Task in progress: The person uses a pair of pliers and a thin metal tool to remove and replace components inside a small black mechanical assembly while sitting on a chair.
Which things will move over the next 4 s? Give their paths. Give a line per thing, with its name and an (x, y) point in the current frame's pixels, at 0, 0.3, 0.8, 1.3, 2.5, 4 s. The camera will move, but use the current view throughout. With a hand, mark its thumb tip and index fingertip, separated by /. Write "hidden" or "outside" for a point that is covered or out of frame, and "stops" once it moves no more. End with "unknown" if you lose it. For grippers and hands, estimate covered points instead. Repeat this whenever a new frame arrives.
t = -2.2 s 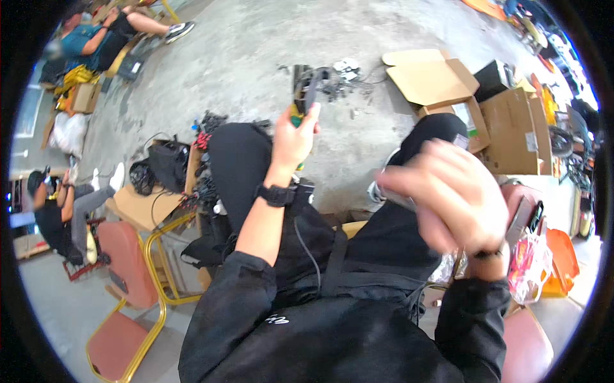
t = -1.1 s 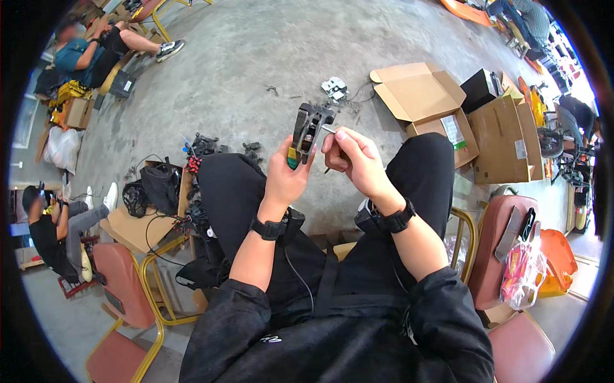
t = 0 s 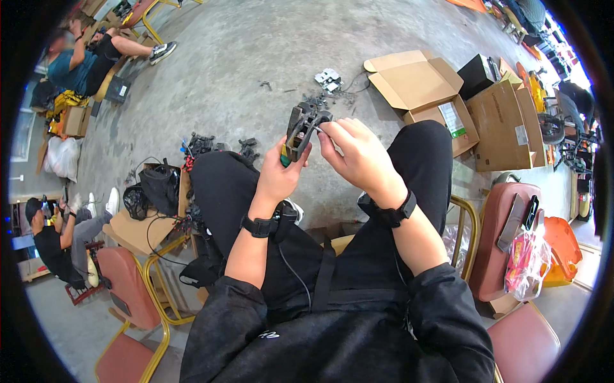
thin silver hex key: (322, 131) (323, 129) (331, 132) (327, 128) (336, 138) (327, 129)
right hand: (325, 138)/(324, 131) (323, 139)/(322, 141) (329, 124)/(320, 147) (329, 128)/(321, 149) (335, 126)/(333, 149) (330, 127)/(321, 148)

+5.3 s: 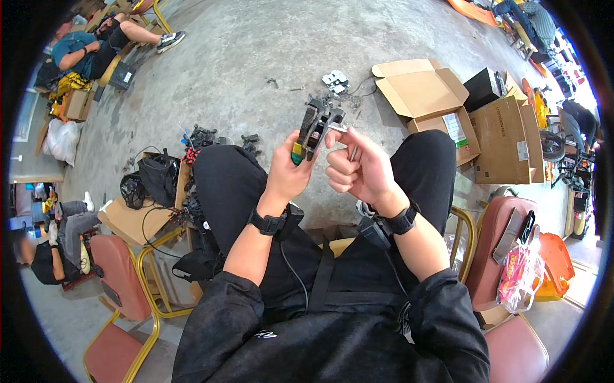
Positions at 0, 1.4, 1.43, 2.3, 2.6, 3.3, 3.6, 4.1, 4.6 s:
thin silver hex key: (349, 138) (350, 140) (350, 140) (334, 140) (334, 140) (340, 139) (334, 136) (336, 136) (339, 133)
right hand: (353, 124)/(331, 148) (350, 129)/(337, 147) (350, 130)/(336, 149) (338, 140)/(321, 161) (339, 137)/(321, 160) (337, 139)/(335, 143) (336, 137)/(324, 152) (334, 140)/(331, 151) (334, 138)/(327, 145)

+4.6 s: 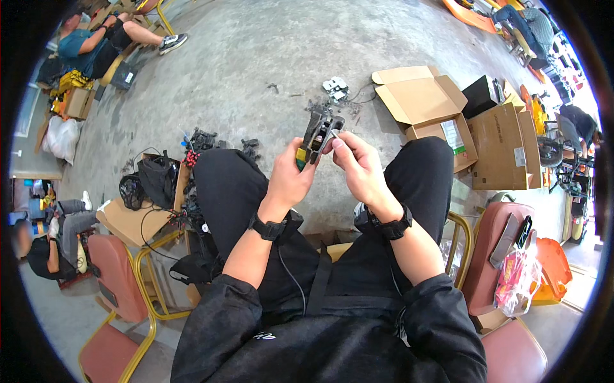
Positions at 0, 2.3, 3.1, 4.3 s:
thin silver hex key: (339, 139) (345, 161) (351, 162) (346, 162)
right hand: (334, 144)/(327, 151) (340, 138)/(329, 158) (347, 135)/(344, 151) (342, 136)/(339, 162)

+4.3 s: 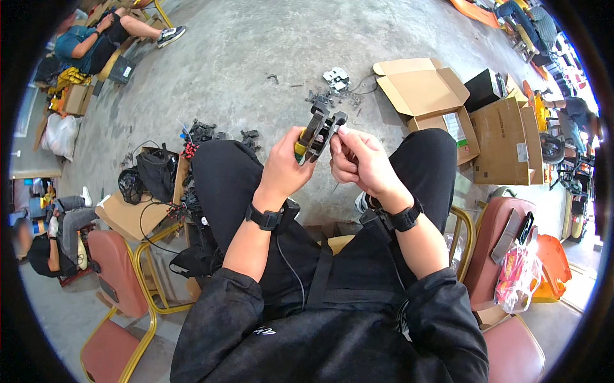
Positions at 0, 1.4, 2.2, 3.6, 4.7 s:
thin silver hex key: (347, 153) (347, 151) (338, 135) (330, 133) (348, 139)
right hand: (343, 127)/(341, 153) (341, 126)/(335, 150) (338, 130)/(326, 149) (330, 141)/(319, 141) (348, 123)/(328, 143)

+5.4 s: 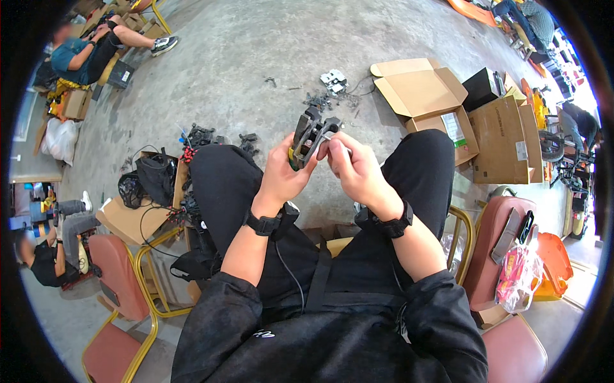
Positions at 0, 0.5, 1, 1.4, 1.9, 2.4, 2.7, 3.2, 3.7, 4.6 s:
black mechanical assembly (brake caliper): (311, 137) (311, 135) (318, 137) (307, 134) (306, 151) (301, 168) (305, 168) (305, 141) (312, 137) (313, 135)
thin silver hex key: (338, 145) (333, 140) (345, 148) (327, 142) (333, 160) (324, 171) (319, 176) (330, 145) (345, 157) (341, 161)
yellow and green handled tool: (292, 156) (293, 156) (296, 151) (290, 154) (285, 154) (278, 161) (286, 166) (288, 156) (293, 154) (294, 154)
left hand: (317, 156)/(310, 142) (315, 151)/(307, 144) (312, 147)/(306, 138) (318, 148)/(309, 137) (305, 148)/(296, 137) (299, 143)/(288, 141) (318, 160)/(308, 149) (313, 150)/(303, 143) stops
right hand: (330, 143)/(324, 156) (339, 138)/(324, 160) (344, 134)/(335, 159) (330, 149)/(329, 150) (339, 143)/(331, 178) (329, 165)/(321, 192) (316, 186)/(317, 172) (337, 147)/(319, 159) (340, 137)/(325, 160) (337, 136)/(331, 163)

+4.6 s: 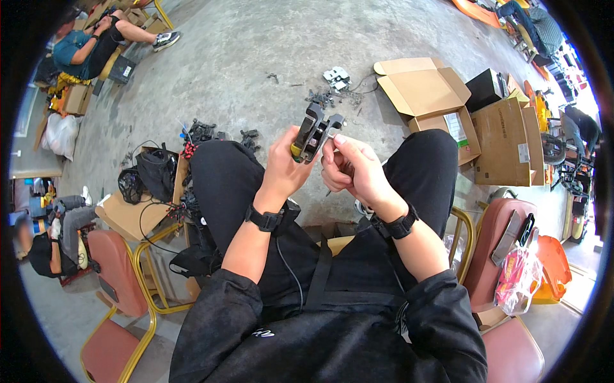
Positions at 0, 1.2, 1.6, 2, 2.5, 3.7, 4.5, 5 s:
thin silver hex key: (343, 159) (348, 151) (335, 140) (333, 139) (354, 157) (354, 157) (353, 159) (337, 142)
right hand: (340, 134)/(333, 161) (345, 130)/(339, 154) (332, 147)/(336, 150) (336, 136)/(326, 159) (345, 129)/(348, 149) (345, 133)/(344, 152) (346, 131)/(344, 153) (335, 139)/(330, 156)

